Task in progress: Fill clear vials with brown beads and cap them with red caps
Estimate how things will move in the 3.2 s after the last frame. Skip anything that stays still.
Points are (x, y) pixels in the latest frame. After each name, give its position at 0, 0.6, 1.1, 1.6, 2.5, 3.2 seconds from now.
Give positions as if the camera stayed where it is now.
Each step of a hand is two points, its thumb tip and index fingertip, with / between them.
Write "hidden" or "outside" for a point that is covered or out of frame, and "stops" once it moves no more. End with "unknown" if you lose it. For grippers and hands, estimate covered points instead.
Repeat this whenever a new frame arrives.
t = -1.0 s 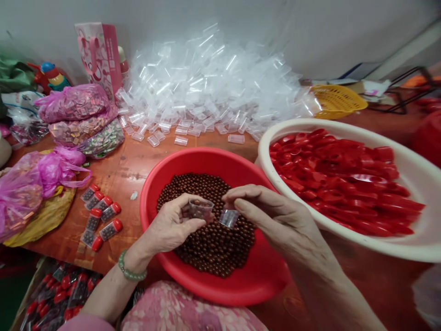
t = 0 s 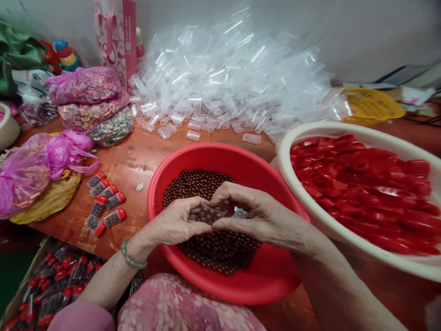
clear vial: (205, 214) (208, 197) (206, 193) (210, 205) (197, 208) (196, 211)
red cap: hidden hidden hidden hidden (221, 213) (200, 200)
left hand: (218, 233)/(219, 217) (213, 212)/(213, 202) (206, 199)/(202, 195) (222, 213)/(217, 209) (213, 214)/(213, 208) (223, 222)/(225, 213)
right hand: (213, 221)/(217, 212) (246, 210)/(249, 206) (327, 187)/(330, 185) unknown

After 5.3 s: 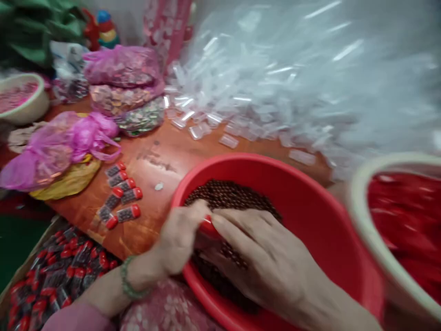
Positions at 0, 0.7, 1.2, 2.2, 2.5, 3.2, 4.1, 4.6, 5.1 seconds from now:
clear vial: (203, 235) (111, 188) (106, 190) stops
clear vial: hidden (260, 237) (232, 240) hidden hidden (251, 242) (248, 241) (262, 231) (250, 226)
red cap: (207, 223) (115, 181) (111, 182) stops
right hand: (220, 243)/(212, 215) (263, 239)/(261, 233) (237, 251)/(228, 244) (206, 234)/(194, 230) (212, 243)/(197, 226) (276, 255)/(251, 224) (395, 265)/(364, 243) (378, 227)/(392, 233) outside

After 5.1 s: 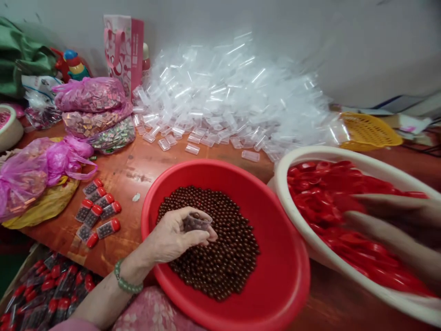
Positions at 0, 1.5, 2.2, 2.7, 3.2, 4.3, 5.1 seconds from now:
clear vial: (196, 223) (180, 227) (175, 223) (179, 225) (179, 228) (173, 229) (178, 233)
red cap: hidden (195, 230) (196, 228) (206, 222) (186, 219) (173, 219) (181, 224)
left hand: (218, 238)/(211, 223) (202, 238)/(199, 225) (200, 235)/(192, 218) (199, 236)/(197, 223) (204, 242)/(197, 240) (193, 241)/(192, 244) (204, 249)/(185, 251)
right hand: (322, 223)/(319, 202) (200, 235)/(191, 228) (198, 238)/(186, 218) (206, 229)/(195, 211) (191, 223)/(177, 214) (171, 249)/(169, 208) (186, 231)/(173, 221)

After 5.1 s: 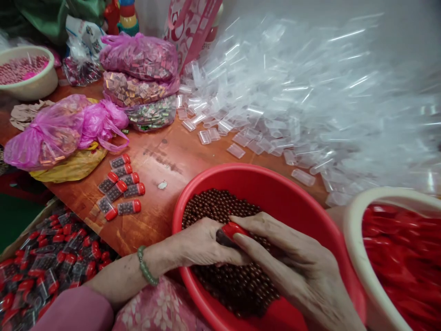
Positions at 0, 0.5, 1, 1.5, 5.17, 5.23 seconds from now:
clear vial: (225, 238) (227, 246) (222, 244) (217, 242) hidden (130, 212)
red cap: (234, 230) (231, 237) (224, 222) (219, 228) hidden (136, 214)
left hand: (269, 270)/(229, 260) (250, 273)/(233, 268) (241, 231)/(235, 251) (221, 203)/(225, 237) (263, 124)/(255, 123) (264, 121)/(251, 129)
right hand: (239, 240)/(229, 225) (239, 246)/(228, 239) (212, 245)/(219, 212) (208, 245)/(213, 210) (284, 136)/(282, 147) (281, 165)/(277, 178)

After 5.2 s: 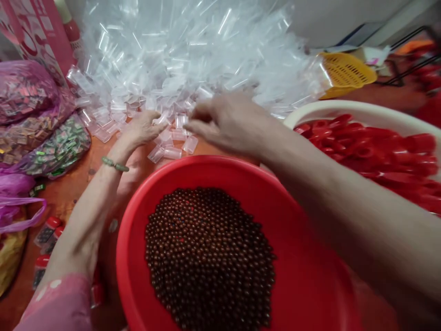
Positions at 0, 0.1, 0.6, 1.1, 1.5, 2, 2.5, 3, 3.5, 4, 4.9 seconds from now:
handful of clear vials: hidden hidden hidden hidden hidden hidden hidden (169, 142) (169, 130) (171, 124) (196, 226)
left hand: (166, 120)/(163, 120) (160, 121)/(158, 132) (175, 225)/(180, 199) (194, 324)/(191, 329) (175, 236)/(178, 219) unknown
right hand: (183, 130)/(190, 138) (195, 164)/(203, 174) (189, 193)/(180, 193) (202, 289)/(212, 310) (180, 212)/(176, 208) (211, 263)/(208, 258) (227, 280)/(204, 271) (186, 160)/(185, 125) unknown

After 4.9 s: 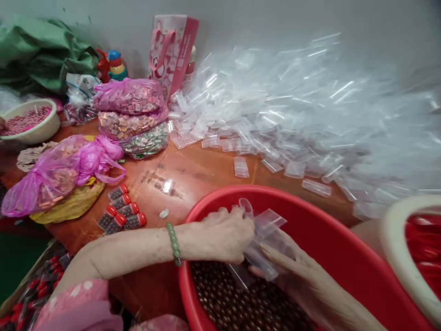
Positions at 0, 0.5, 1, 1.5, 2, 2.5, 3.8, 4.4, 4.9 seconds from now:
clear vial: (167, 187) (162, 171) hidden hidden hidden hidden hidden hidden hidden
handful of clear vials: (260, 241) (235, 235) (235, 235) (230, 219) (229, 206) (238, 218) stops
clear vial: (241, 166) (241, 166) (261, 186) (296, 220) (303, 235) (332, 269) (293, 241) stops
clear vial: hidden hidden (238, 160) (272, 208) (278, 222) (309, 259) hidden outside outside
left hand: (234, 246)/(243, 234) (180, 183)/(177, 176) (214, 183)/(218, 170) (273, 316)/(300, 288) (247, 247)/(257, 248) (302, 268)/(299, 243) (240, 267)/(239, 271) outside outside
right hand: (256, 238)/(256, 210) (272, 187)/(270, 181) (235, 159)/(236, 155) (304, 230)/(285, 211) (300, 242)/(298, 232) (322, 273)/(312, 255) (337, 259)/(319, 255) outside (433, 264)/(439, 267)

